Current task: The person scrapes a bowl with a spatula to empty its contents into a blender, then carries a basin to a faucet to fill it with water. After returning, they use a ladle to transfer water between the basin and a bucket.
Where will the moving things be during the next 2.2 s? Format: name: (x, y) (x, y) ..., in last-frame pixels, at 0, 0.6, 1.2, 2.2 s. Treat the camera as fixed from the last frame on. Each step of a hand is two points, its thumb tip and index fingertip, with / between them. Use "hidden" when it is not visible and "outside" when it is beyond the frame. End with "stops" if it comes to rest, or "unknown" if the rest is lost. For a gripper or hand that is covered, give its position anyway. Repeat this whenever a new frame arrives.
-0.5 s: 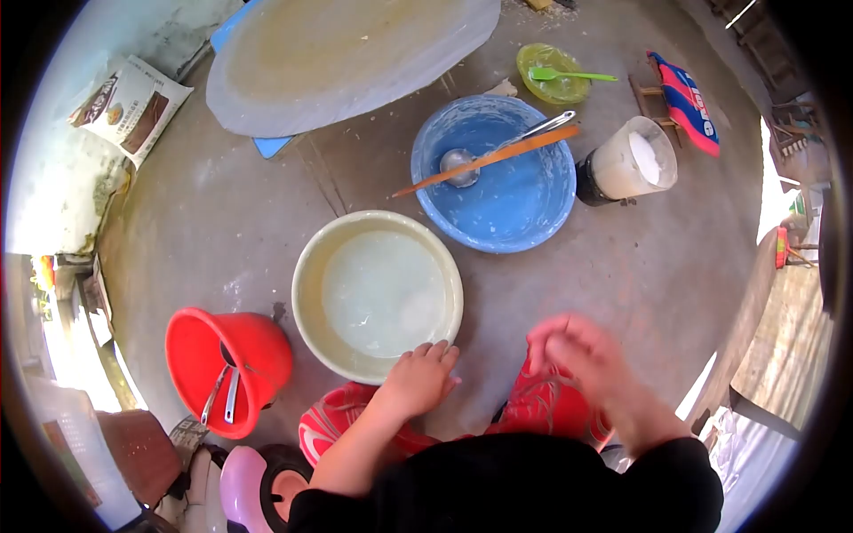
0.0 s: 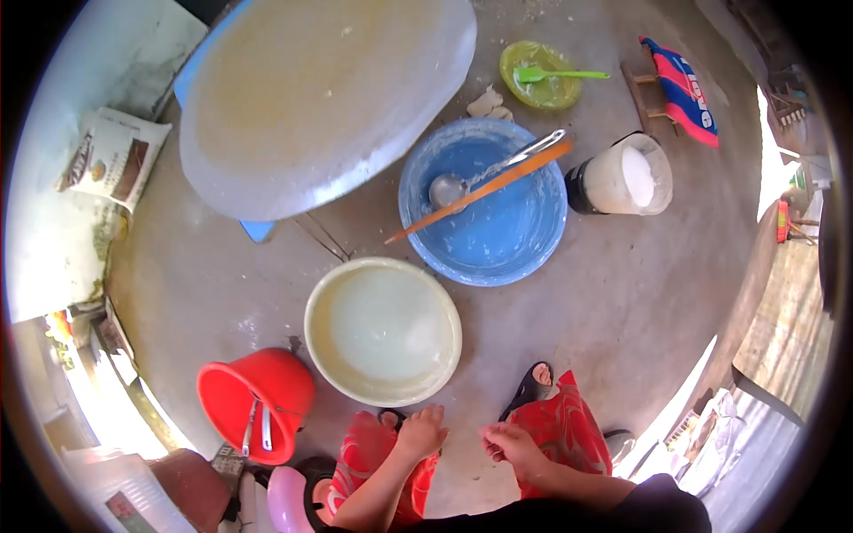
left hand: (446, 434)/(439, 410) outside (712, 388)/(659, 361) (729, 293)/(688, 294)
right hand: (487, 431)/(483, 431) (588, 485)/(585, 477) (750, 196)/(745, 195) (653, 178)/(626, 153)

